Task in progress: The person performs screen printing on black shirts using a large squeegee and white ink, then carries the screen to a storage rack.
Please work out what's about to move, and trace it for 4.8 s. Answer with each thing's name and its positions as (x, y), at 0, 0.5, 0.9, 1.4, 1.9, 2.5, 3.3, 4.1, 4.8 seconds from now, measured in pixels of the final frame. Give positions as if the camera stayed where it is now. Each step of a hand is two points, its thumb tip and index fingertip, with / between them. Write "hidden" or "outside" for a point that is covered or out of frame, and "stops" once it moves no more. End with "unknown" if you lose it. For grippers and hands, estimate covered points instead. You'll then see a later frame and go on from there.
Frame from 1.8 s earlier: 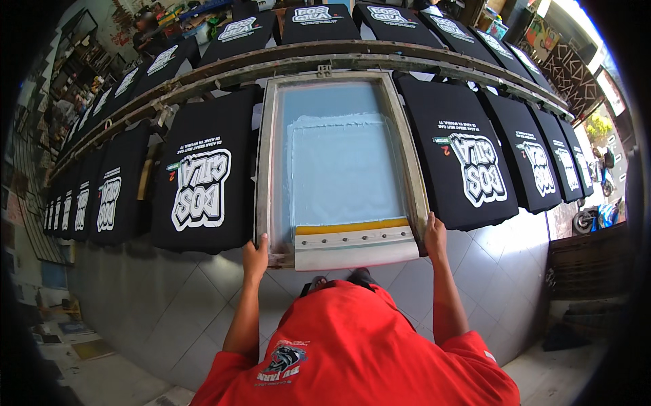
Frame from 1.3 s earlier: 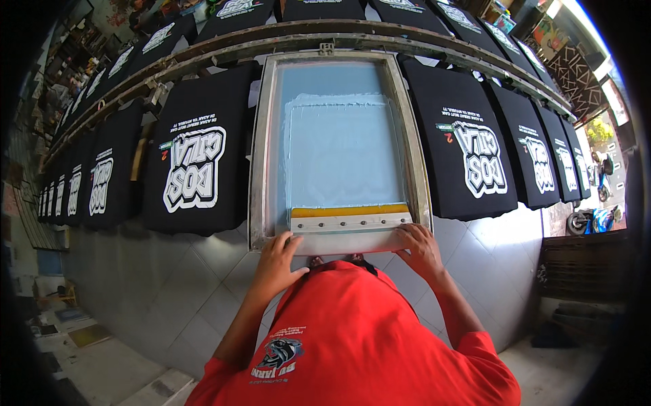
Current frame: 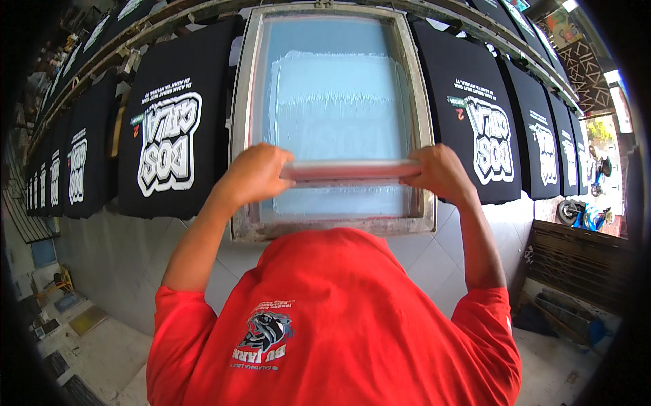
screen printing frame with blue mesh: (332, 114) (332, 114) (332, 114) (332, 114) (332, 114) (332, 114) (332, 114) (324, 114) (175, 141)
metal squeegee with yellow blade: (350, 172) (350, 187) (344, 195) (344, 63) (344, 223) (346, 101) (352, 211) (349, 208) (183, 233)
left hand: (287, 184)/(286, 170) (283, 201)/(291, 180) (287, 204)/(294, 192) (292, 71)/(293, 61) (282, 235)/(290, 217) (292, 112)/(298, 95) (300, 228)/(303, 208) (231, 197)/(231, 212) (115, 222)/(124, 228)
right hand: (407, 179)/(414, 165) (407, 193)/(409, 179) (403, 201)/(400, 189) (386, 76)/(391, 65) (398, 231)/(400, 215) (395, 117)/(395, 99) (403, 221)/(409, 205) (436, 189)/(429, 198) (263, 215)/(271, 221)

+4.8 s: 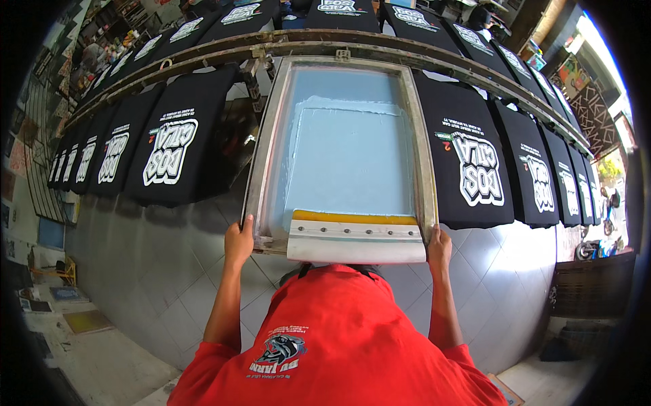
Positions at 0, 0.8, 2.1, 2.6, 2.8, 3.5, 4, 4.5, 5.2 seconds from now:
metal squeegee with yellow blade: (356, 238) (350, 220) (350, 170) (348, 121) (345, 153) (340, 214) (342, 182) (349, 101) (342, 199)
left hand: (251, 214)/(249, 227) (253, 196)/(249, 210) (294, 172)/(300, 160) (305, 122)/(307, 114) (294, 156)/(293, 148) (280, 220)/(292, 203) (289, 188)/(300, 174) (307, 103)/(309, 95) (287, 207)/(298, 192)
right hand: (437, 224)/(430, 233) (428, 210)/(422, 221) (395, 180)/(398, 167) (387, 132)/(391, 124) (392, 164)/(398, 154) (394, 227)/(392, 214) (393, 194)/(389, 181) (385, 112)/(392, 103) (390, 210)/(389, 197)

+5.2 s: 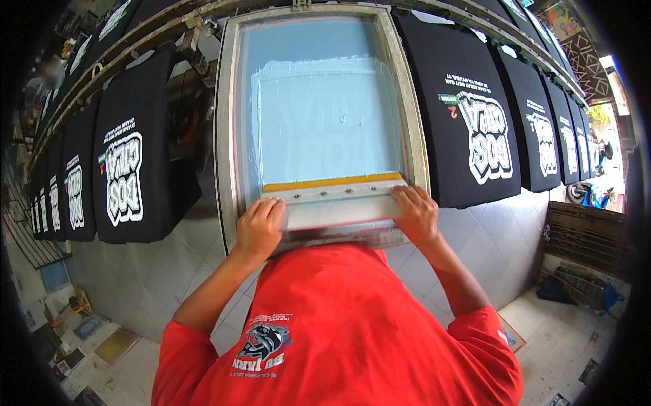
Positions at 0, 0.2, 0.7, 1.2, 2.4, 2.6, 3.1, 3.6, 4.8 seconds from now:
screen printing frame with blue mesh: (320, 120) (320, 120) (320, 120) (320, 120) (169, 149) (146, 158) (138, 162) (141, 157) (148, 156)
metal squeegee with yellow blade: (338, 202) (332, 141) (331, 86) (338, 237) (176, 261) (153, 261) (141, 253) (141, 247) (147, 247)
left hand: (272, 221)/(282, 203) (268, 161)/(278, 139) (267, 106)/(266, 87) (298, 265)/(288, 239) (113, 234)/(121, 235) (102, 239)/(110, 240) (98, 234)/(105, 235) (99, 226)/(106, 227) (106, 229)/(112, 231)
right hand: (396, 205)/(394, 193) (388, 152)/(387, 132) (390, 98)/(396, 83) (383, 247)/(391, 230) (263, 235)/(268, 234) (215, 233)/(225, 238) (190, 230)/(202, 236) (190, 227)/(201, 231) (201, 228)/(205, 236)

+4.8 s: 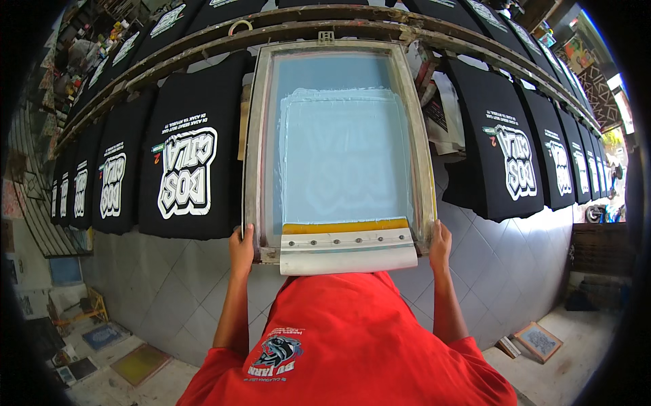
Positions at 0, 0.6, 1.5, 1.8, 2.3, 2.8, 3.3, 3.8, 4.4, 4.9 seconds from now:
metal squeegee with yellow blade: (348, 248) (347, 249) (345, 97) (346, 120) (352, 211) (352, 241) (347, 190) (347, 97) (348, 240) (346, 123)
left hand: (248, 225)/(252, 229) (293, 271)/(284, 242) (294, 108)/(299, 96) (295, 129)/(293, 119) (295, 222)/(292, 211) (287, 251)/(295, 234) (289, 204)/(299, 187) (298, 102)/(297, 94) (289, 253)/(299, 236) (292, 136)/(298, 119)
right hand: (438, 221)/(429, 232) (399, 272)/(403, 247) (396, 110)/(391, 94) (399, 130)/(398, 116) (406, 217)/(410, 206) (413, 249)/(411, 233) (406, 203)/(401, 183) (396, 105)/(399, 92) (407, 247)/(405, 231) (394, 134)/(392, 118)

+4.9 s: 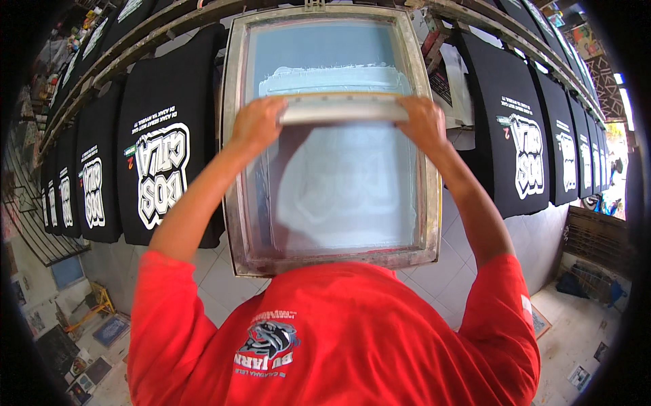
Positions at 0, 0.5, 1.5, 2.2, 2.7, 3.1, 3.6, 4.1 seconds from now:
screen printing frame with blue mesh: (329, 132) (329, 132) (323, 134) (174, 165) (172, 154) (177, 152) stops
metal squeegee with yellow blade: (342, 109) (357, 200) (343, 249) (185, 262) (178, 243) (185, 241) (185, 242) (177, 247)
left hand: (276, 125)/(283, 104) (281, 216)/(284, 197) (225, 229)/(223, 232) (123, 243)/(128, 242) (121, 226)/(126, 226) (126, 223)/(131, 224) (127, 223)/(133, 224) (129, 233)/(133, 229)
right hand: (399, 121)/(398, 102) (418, 206)/(421, 187) (449, 219)/(440, 228) (259, 245)/(267, 248) (246, 226)/(258, 232) (254, 223)/(265, 230) (252, 224)/(265, 220) (213, 274)/(204, 256)

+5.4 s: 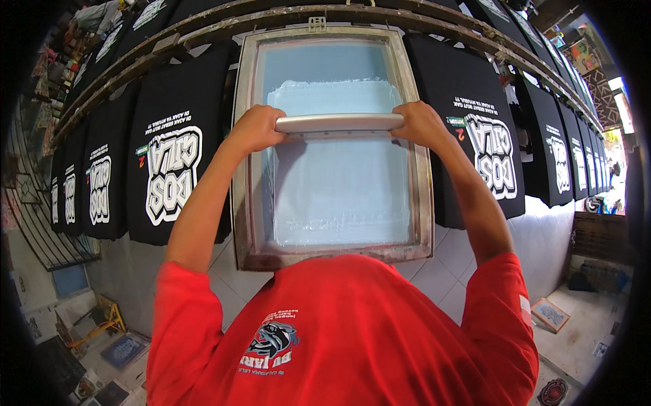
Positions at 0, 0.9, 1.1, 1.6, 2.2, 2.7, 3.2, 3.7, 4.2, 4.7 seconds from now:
metal squeegee with yellow blade: (340, 125) (347, 214) (346, 246) (340, 189) (344, 135) (344, 235) (339, 107) (352, 217) (348, 247) (345, 241)
left hand: (283, 137)/(280, 127) (281, 225)/(287, 206) (280, 257)/(287, 240) (280, 201)/(290, 185) (280, 147)/(280, 135) (286, 246)/(292, 235) (284, 117)/(288, 102) (287, 233)/(290, 215) (308, 272)/(299, 246) (232, 217)/(228, 221)
right hand: (397, 134)/(399, 122) (407, 219)/(408, 204) (408, 249)/(406, 235) (403, 204)/(398, 181) (405, 144)/(409, 133) (402, 240)/(401, 226) (389, 115)/(390, 101) (410, 222)/(409, 208) (395, 262)/(405, 239) (439, 214)/(432, 223)

